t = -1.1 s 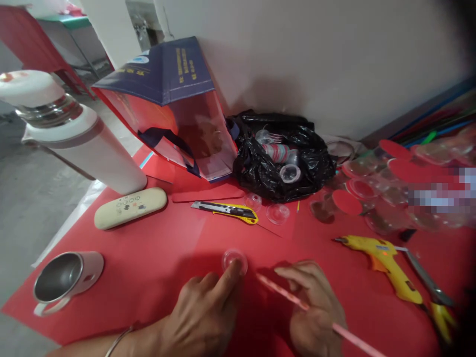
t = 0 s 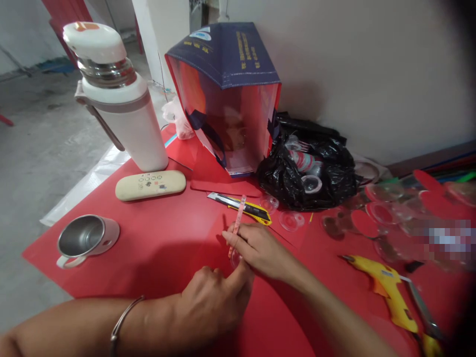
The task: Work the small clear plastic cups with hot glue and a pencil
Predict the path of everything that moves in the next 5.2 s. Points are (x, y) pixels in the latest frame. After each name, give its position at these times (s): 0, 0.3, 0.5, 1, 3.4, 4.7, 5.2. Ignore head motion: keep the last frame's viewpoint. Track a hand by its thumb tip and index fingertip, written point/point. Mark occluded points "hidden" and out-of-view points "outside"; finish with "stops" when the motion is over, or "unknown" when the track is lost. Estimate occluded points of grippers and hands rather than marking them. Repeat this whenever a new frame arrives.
small clear plastic cup: (237, 257) (239, 259) (241, 258) (241, 256) (250, 277) (233, 302) (229, 298)
pink patterned pencil: (237, 226) (241, 223) (251, 219) (297, 247) (319, 307) (275, 356) (260, 344)
left hand: (232, 290)/(245, 274) (229, 288)/(246, 271) (227, 287)/(247, 270) (220, 283)/(247, 265) (250, 290)/(242, 265) (215, 331)/(230, 338) (210, 336)/(223, 345)
right hand: (225, 232)/(235, 254) (228, 229)/(236, 250) (238, 223)/(243, 242) (279, 240)/(271, 257) (313, 287)/(294, 280) (243, 316)/(248, 307) (232, 308)/(240, 298)

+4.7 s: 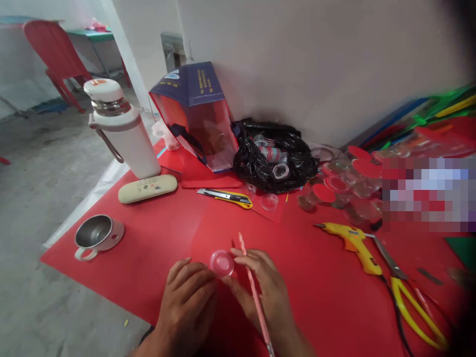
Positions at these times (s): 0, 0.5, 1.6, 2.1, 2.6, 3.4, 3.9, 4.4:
pink patterned pencil: (255, 295) (245, 291) (245, 293) (266, 294) (273, 296) (264, 296) (261, 296) (233, 236)
left hand: (209, 287)/(221, 289) (205, 293)/(216, 296) (222, 300)/(230, 278) (220, 299)/(230, 277) (219, 299)/(230, 276) (217, 299)/(230, 277) (219, 299)/(230, 276) (218, 303)/(232, 275)
right hand: (231, 273)/(233, 264) (222, 272)/(227, 262) (229, 274)/(227, 264) (253, 272)/(243, 260) (252, 272)/(244, 265) (246, 273)/(235, 260) (245, 274)/(234, 261) (216, 238)/(216, 255)

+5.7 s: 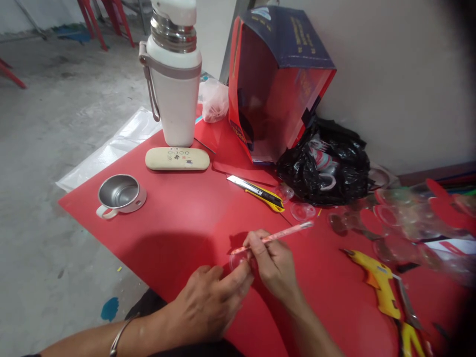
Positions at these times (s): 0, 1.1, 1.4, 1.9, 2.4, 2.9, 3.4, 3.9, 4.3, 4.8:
small clear plastic cup: (239, 262) (241, 260) (242, 262) (248, 265) (246, 263) (250, 263) (251, 270) (236, 301) stops
pink patterned pencil: (271, 238) (259, 226) (285, 235) (310, 283) (305, 306) (257, 331) (339, 356) (327, 337) (327, 340) (328, 343)
left hand: (233, 297)/(249, 272) (228, 292)/(250, 273) (228, 288)/(248, 270) (226, 286)/(258, 263) (218, 279)/(245, 250) (218, 279)/(246, 255) (253, 275)/(257, 269) (232, 300)/(244, 268) (233, 302)/(241, 274) (233, 300)/(241, 277)
right hand: (250, 234)/(245, 253) (243, 227)/(242, 248) (269, 232)/(261, 252) (292, 272)/(271, 284) (287, 293)/(262, 294) (246, 300)/(231, 296) (306, 319)/(286, 314) (299, 308)/(279, 307) stops

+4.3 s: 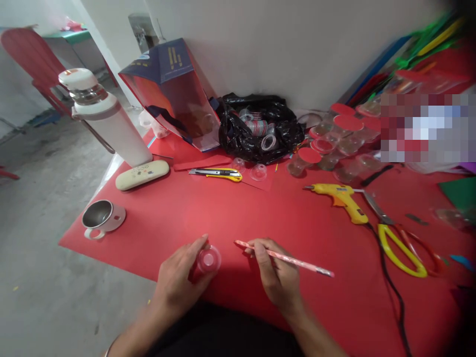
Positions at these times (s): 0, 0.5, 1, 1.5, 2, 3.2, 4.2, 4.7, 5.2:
pink patterned pencil: (283, 258) (284, 259) (284, 259) (283, 260) (283, 259) (252, 249) (193, 233) (201, 226) (204, 226)
left hand: (209, 262)/(207, 238) (211, 262)/(209, 241) (210, 264)/(209, 243) (211, 269)/(210, 246) (204, 281)/(216, 270) (207, 290)/(215, 281) (207, 284)/(217, 282) (209, 286)/(217, 278) (209, 288)/(217, 278)
right hand: (257, 245)/(247, 252) (257, 245)/(247, 253) (257, 245)/(247, 253) (256, 245)/(246, 253) (255, 245)/(246, 252) (223, 241)/(216, 248) (180, 245)/(189, 254) (184, 233)/(196, 248) (187, 231)/(199, 247)

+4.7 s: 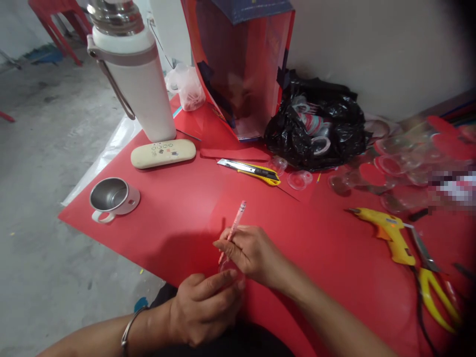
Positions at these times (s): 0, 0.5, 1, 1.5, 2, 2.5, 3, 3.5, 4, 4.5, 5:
small clear plastic cup: (231, 273) (231, 272) (232, 270) (243, 285) (246, 309) (250, 311) (252, 297) (266, 272) (278, 250) (287, 232) (302, 228)
pink patterned pencil: (232, 232) (236, 233) (267, 233) (303, 292) outside outside outside (339, 313) (309, 282) (303, 257) (317, 250)
left hand: (233, 303)/(243, 296) (233, 305)/(243, 296) (238, 305)/(244, 297) (232, 307)/(262, 302) (229, 310)/(266, 316) (237, 348)/(267, 326) (242, 305)/(262, 312) unknown
right hand: (214, 239)/(222, 256) (219, 238)/(224, 254) (248, 234)/(247, 255) (278, 285)/(262, 293) (243, 344)/(232, 331) (220, 326)/(215, 308) outside (330, 306)/(310, 325) (286, 279)/(285, 272) (289, 258)/(296, 261) (297, 235)/(308, 245)

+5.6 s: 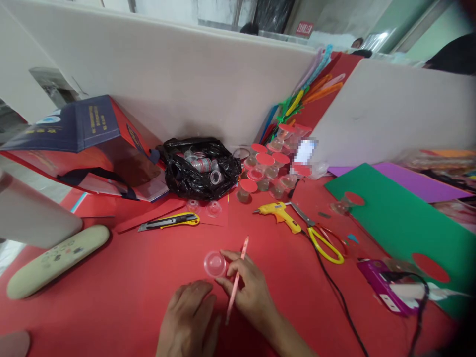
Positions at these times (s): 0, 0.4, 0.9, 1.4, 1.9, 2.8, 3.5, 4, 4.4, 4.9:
small clear plastic cup: (215, 265) (214, 264) (221, 257) (225, 257) (214, 261) stops
pink patterned pencil: (237, 281) (233, 277) (238, 274) (242, 273) (229, 274) stops
left hand: (208, 310)/(217, 302) (208, 305)/(218, 296) (205, 294)/(214, 276) (199, 275)/(184, 251) (210, 284)/(211, 274) (210, 286)/(214, 259) (209, 285)/(214, 258) (208, 288)/(212, 266) (212, 286)/(216, 265) (212, 287)/(217, 265)
right hand: (219, 276)/(226, 278) (216, 273)/(223, 275) (222, 265)/(230, 271) (226, 264)/(234, 270) (215, 270)/(220, 272) stops

